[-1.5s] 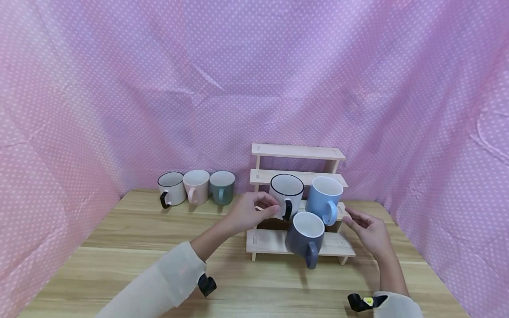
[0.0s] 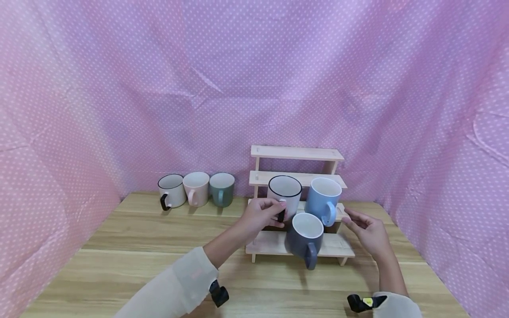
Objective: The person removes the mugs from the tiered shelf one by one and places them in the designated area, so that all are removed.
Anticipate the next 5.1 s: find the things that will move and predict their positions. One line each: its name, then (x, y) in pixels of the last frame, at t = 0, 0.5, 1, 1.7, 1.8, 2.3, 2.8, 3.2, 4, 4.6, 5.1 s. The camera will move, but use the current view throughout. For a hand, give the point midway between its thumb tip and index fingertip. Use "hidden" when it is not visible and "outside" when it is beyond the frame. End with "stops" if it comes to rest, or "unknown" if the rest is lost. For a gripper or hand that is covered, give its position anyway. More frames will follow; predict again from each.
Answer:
large white mug with black rim and handle: (284, 197) (281, 199) (270, 200) (240, 195) (233, 195) (196, 196) (167, 205) (156, 214) (152, 217) stops
left hand: (286, 209) (271, 207) (251, 204) (216, 199) (209, 199) (171, 203) (146, 214) (138, 221) (134, 226) stops

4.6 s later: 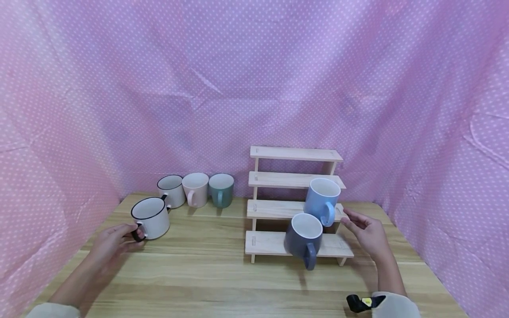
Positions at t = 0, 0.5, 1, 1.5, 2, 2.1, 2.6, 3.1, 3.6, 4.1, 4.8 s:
left hand: (135, 230) (134, 230) (125, 209) (145, 193) (174, 185) (180, 184) (209, 183) (244, 188) (278, 196) (310, 201) (331, 213)

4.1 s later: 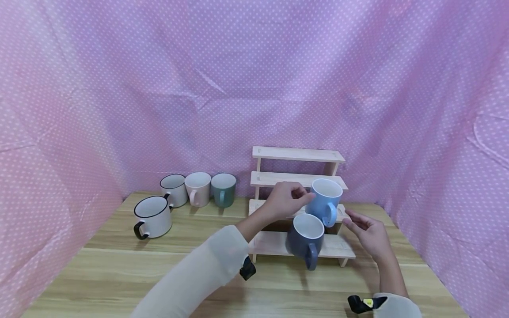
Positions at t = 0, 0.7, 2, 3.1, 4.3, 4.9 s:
light blue mug: (324, 201) (326, 200) (327, 199) (328, 200) (311, 180) (279, 173)
left hand: (310, 200) (331, 213) (338, 216) (336, 209) (315, 191) (280, 182)

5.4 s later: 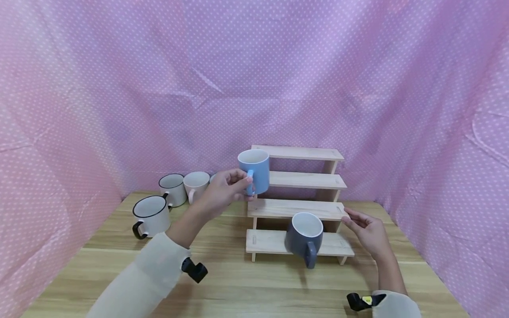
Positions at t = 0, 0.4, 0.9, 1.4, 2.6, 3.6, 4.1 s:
light blue mug: (254, 172) (229, 175) (205, 188) (192, 209) (183, 216) stops
left hand: (249, 183) (222, 187) (194, 202) (179, 220) (171, 232) stops

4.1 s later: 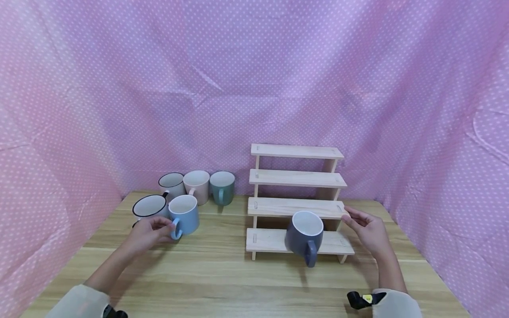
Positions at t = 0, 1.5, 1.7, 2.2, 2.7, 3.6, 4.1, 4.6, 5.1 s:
left hand: (170, 230) (216, 219) (230, 223) (262, 241) (288, 255) (309, 266) (311, 267) (300, 251) (293, 246)

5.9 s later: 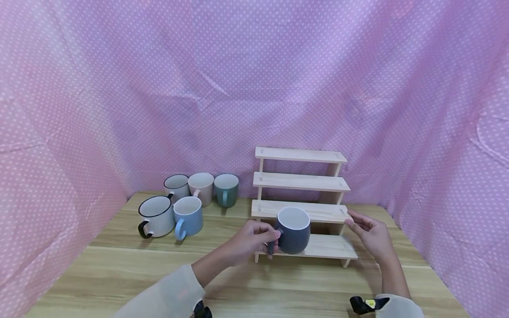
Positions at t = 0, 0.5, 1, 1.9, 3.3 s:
dark gray mug: (292, 231) (276, 220) (252, 208) (223, 213) hidden
left hand: (279, 241) (260, 231) (234, 220) (214, 224) unknown

